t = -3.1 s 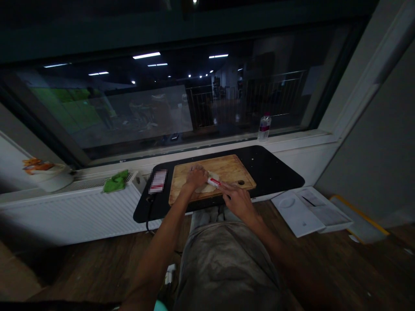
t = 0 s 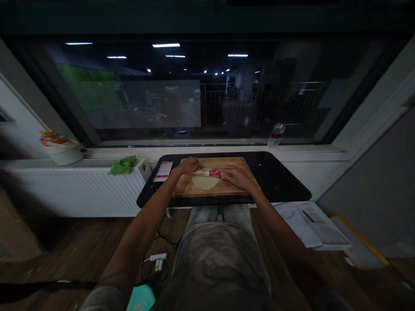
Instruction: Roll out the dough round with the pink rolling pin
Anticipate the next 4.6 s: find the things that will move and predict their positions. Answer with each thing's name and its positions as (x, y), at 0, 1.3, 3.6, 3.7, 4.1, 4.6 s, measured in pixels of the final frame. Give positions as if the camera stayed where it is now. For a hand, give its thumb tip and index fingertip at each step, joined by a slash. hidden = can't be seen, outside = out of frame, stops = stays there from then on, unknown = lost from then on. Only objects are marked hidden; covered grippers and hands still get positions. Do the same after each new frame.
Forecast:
pink rolling pin: (208, 173) (208, 174) (208, 178) (208, 178) (206, 179) (204, 180)
left hand: (201, 163)/(199, 165) (195, 169)/(197, 168) (196, 169)/(198, 167) stops

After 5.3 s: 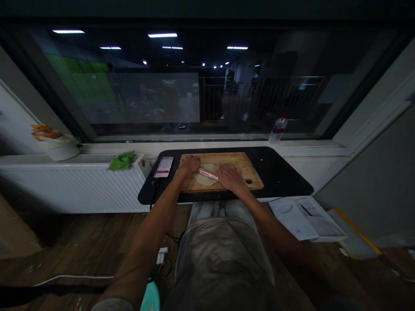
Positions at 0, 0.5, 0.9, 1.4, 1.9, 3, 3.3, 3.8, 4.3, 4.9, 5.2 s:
pink rolling pin: (208, 175) (209, 177) (208, 179) (206, 180) (207, 182) (208, 183) stops
right hand: (215, 169)/(217, 165) (216, 164)/(217, 162) (213, 166)/(217, 162) (215, 171)/(216, 163) (218, 173)/(217, 165) (221, 177)/(220, 172) (221, 177)/(220, 172) (221, 178)/(221, 174) stops

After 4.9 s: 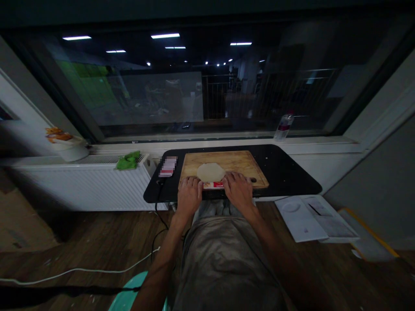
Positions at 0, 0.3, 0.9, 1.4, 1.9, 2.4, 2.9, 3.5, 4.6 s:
pink rolling pin: (213, 185) (213, 184) (213, 178) (213, 175) (213, 178) (212, 182) (213, 185) (212, 178) (211, 165)
left hand: (200, 182)/(201, 182) (200, 182)/(201, 184) (200, 170)/(200, 168) (200, 164)/(201, 161) (200, 170)/(200, 164) (201, 180)/(201, 175) (201, 185)/(202, 179) (200, 172)/(201, 170) unknown
right hand: (224, 177)/(225, 176) (224, 178)/(225, 175) (222, 168)/(224, 167) (219, 160)/(223, 161) (222, 168)/(223, 164) (222, 173)/(224, 169) (223, 177)/(224, 174) (220, 167)/(222, 165) (223, 146)/(224, 152)

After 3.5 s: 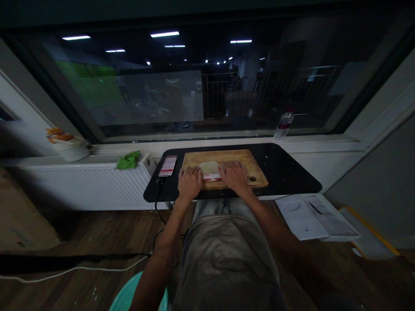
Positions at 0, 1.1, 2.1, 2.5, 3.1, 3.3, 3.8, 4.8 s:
pink rolling pin: (212, 177) (211, 165) (210, 163) (208, 162) (208, 161) (208, 161) (208, 161) (211, 169)
pale dough round: (210, 170) (211, 166) (210, 163) (209, 162) (209, 160) (209, 160) (209, 160) (211, 165)
right hand: (220, 167)/(222, 165) (223, 146)/(224, 151) (224, 150)/(225, 153) (223, 149)/(225, 151) (222, 148)/(224, 149) (223, 148)/(224, 149) (222, 147)/(223, 148) (223, 164)/(222, 163)

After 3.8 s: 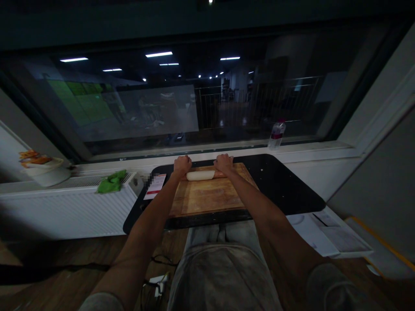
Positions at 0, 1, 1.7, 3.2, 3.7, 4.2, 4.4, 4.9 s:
pink rolling pin: (201, 175) (204, 186) (208, 199) (206, 185) (207, 189) stops
pale dough round: (200, 175) (201, 185) (202, 202) stops
left hand: (189, 158)/(187, 161) (190, 180)/(190, 177) (192, 199)/(195, 194) unknown
right hand: (215, 161)/(217, 161) (216, 179)/(216, 177) (225, 191)/(224, 187) (215, 173)/(215, 171) (216, 177)/(216, 174) (219, 175)/(220, 178) (221, 174)/(224, 180) (222, 176)/(226, 180)

